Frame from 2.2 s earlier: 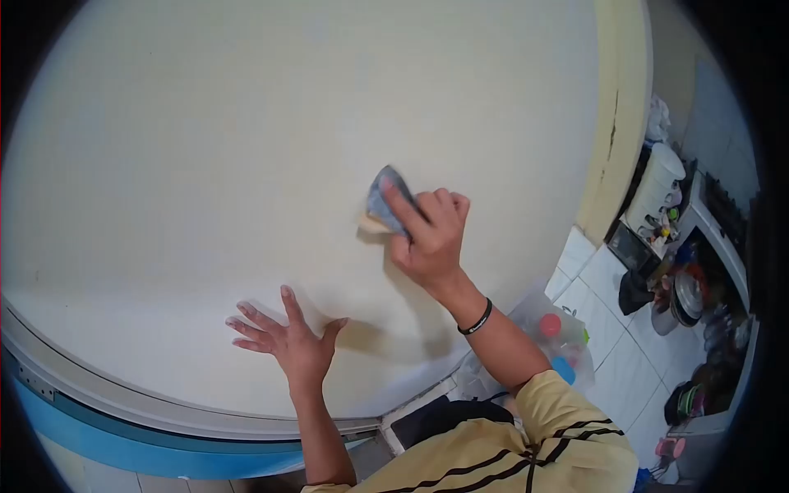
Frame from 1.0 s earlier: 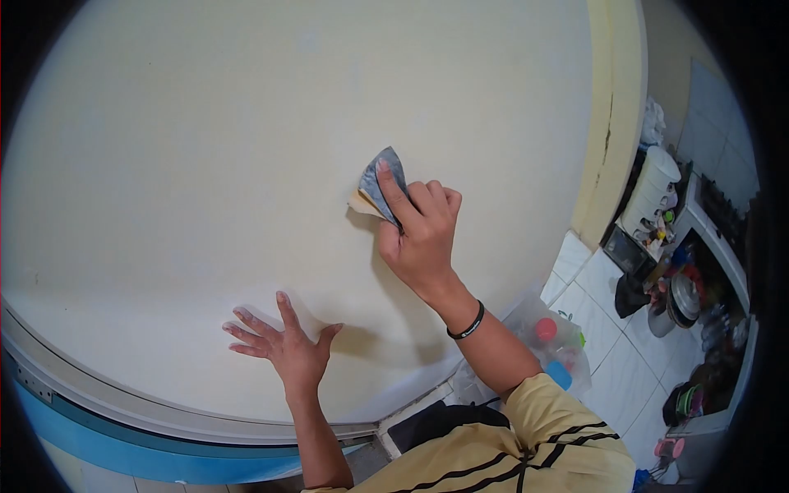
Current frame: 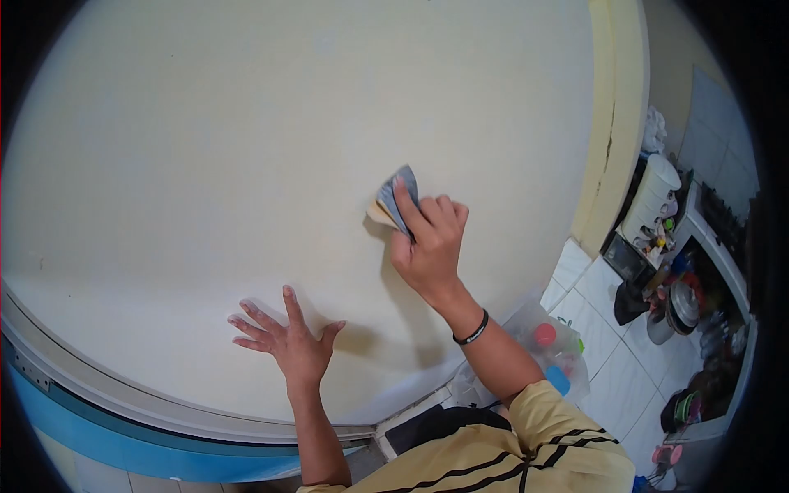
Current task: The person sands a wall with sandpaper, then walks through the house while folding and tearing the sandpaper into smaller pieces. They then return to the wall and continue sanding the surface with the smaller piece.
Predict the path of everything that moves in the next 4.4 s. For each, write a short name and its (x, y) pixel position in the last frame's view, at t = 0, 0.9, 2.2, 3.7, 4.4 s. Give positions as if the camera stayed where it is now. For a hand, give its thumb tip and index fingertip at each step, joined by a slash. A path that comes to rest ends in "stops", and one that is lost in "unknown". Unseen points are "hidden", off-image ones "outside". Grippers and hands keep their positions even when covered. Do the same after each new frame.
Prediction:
folded gray sandpaper: (394, 202) (401, 203) (392, 198) (387, 193) (389, 186)
right hand: (410, 231)/(399, 181) (417, 231)/(403, 184) (412, 228)/(392, 181) (412, 223)/(388, 177) (419, 218)/(393, 172)

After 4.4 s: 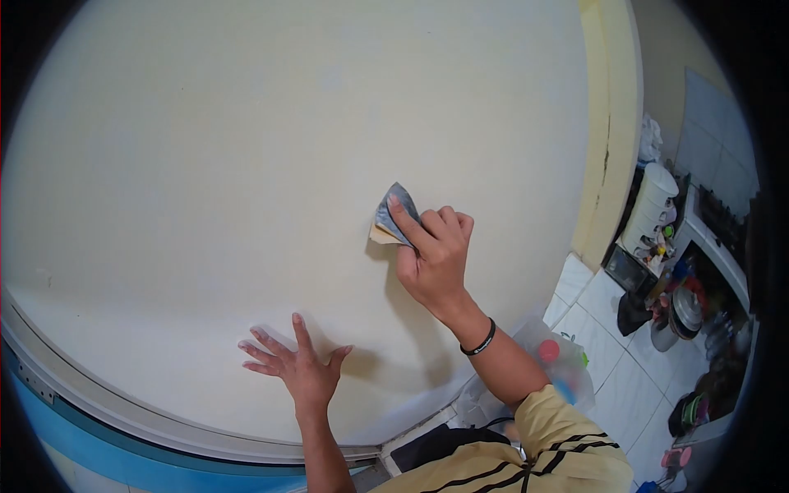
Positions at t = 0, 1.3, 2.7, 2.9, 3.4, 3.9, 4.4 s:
folded gray sandpaper: (393, 217) (391, 250) (392, 247) (392, 226) (400, 242) (399, 235) (402, 215)
right hand: (422, 246)/(397, 203) (412, 271)/(391, 232) (413, 271)/(391, 230) (418, 254)/(393, 210) (421, 268)/(399, 226) (422, 261)/(399, 220) (424, 244)/(401, 199)

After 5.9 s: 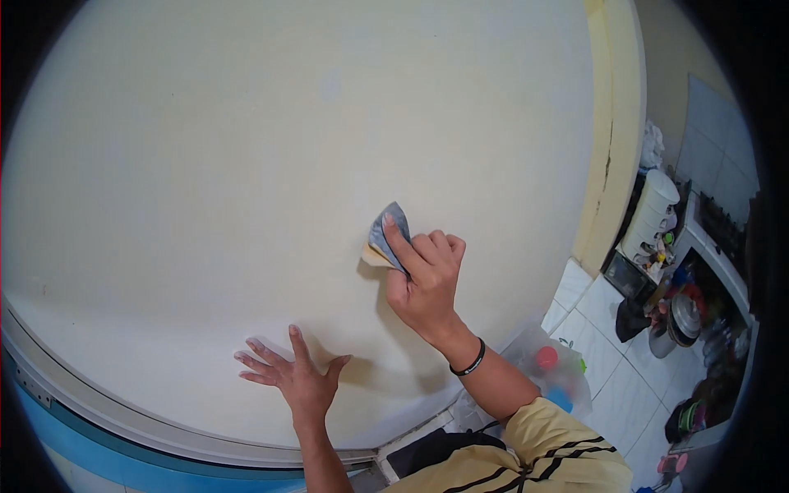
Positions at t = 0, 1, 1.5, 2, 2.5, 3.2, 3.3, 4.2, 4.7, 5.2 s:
folded gray sandpaper: (387, 238) (384, 233) (385, 238) (378, 249) (385, 217) (412, 200) (406, 225) (409, 205) (400, 211) (401, 245)
right hand: (408, 268)/(388, 221) (406, 264)/(384, 216) (409, 267)/(388, 220) (402, 278)/(379, 233) (408, 247)/(386, 199) (428, 234)/(414, 184) (423, 253)/(411, 203) (427, 235)/(414, 184) (419, 247)/(401, 196) (421, 270)/(401, 225)

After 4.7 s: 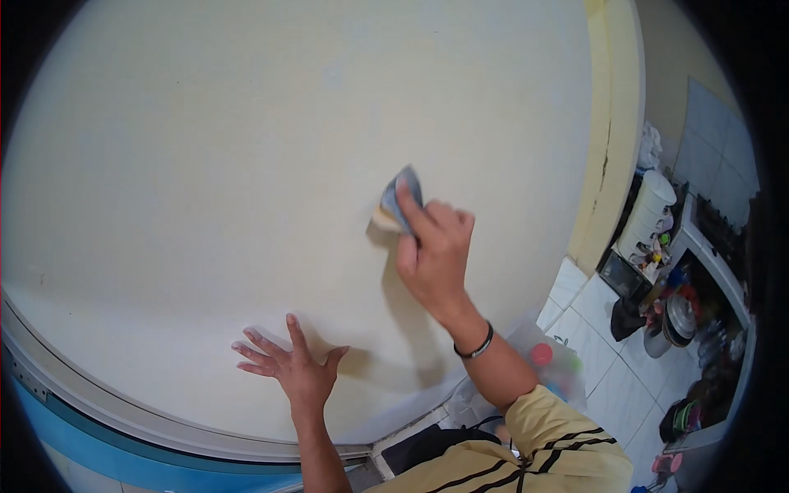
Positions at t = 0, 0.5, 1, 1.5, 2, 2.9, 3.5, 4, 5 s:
folded gray sandpaper: (398, 203) (399, 236) (399, 203) (410, 224) (422, 214) (420, 197) (439, 182) (438, 169) (408, 191)
right hand: (416, 239)/(400, 188) (417, 262)/(399, 217) (426, 233)/(400, 187) (430, 251)/(409, 207) (440, 240)/(421, 196) (436, 226)/(420, 180) (449, 214)/(441, 168) (446, 206)/(439, 159) (424, 223)/(412, 176)

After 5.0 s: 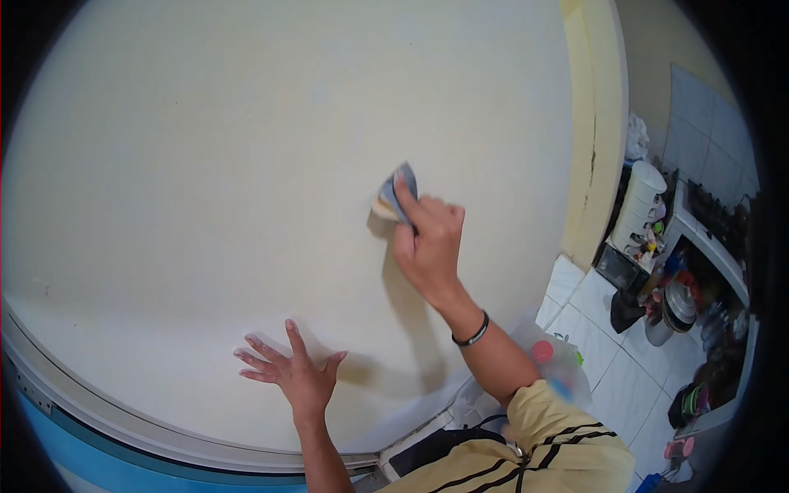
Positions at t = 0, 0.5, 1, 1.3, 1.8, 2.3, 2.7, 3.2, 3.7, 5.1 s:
folded gray sandpaper: (394, 196) (404, 157) (369, 236) (363, 206) (353, 241) (357, 179) (357, 173) (356, 216) (349, 179) (327, 309)
right hand: (412, 225)/(397, 181) (419, 193)/(406, 146) (388, 265)/(372, 217) (390, 238)/(369, 187) (375, 266)/(356, 217) (377, 217)/(362, 163) (378, 211)/(361, 159) (380, 243)/(357, 195) (375, 213)/(352, 162) (355, 324)/(328, 289)

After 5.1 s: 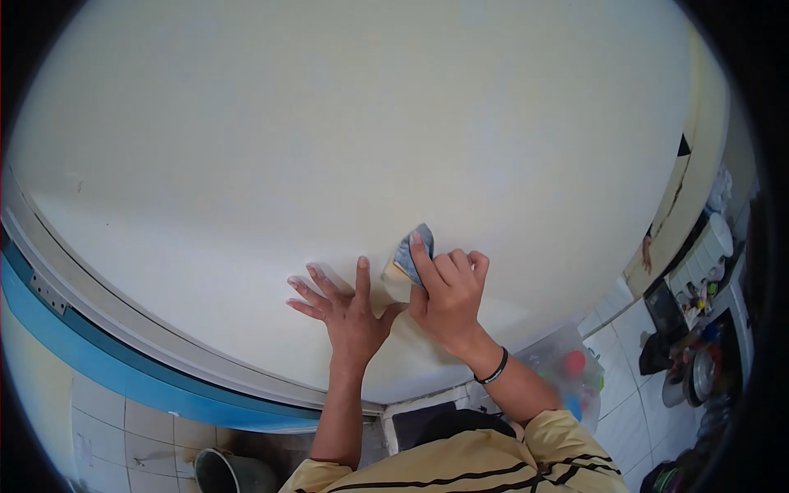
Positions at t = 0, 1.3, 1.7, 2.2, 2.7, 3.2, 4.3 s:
folded gray sandpaper: (409, 256) (403, 247) (396, 247) (373, 253) (350, 236) (323, 225) (456, 311)
right hand: (433, 280)/(418, 235) (424, 273)/(405, 231) (418, 273)/(400, 226) (403, 274)/(372, 231) (386, 258)/(352, 214) (360, 248)/(320, 205) (469, 334)/(459, 304)

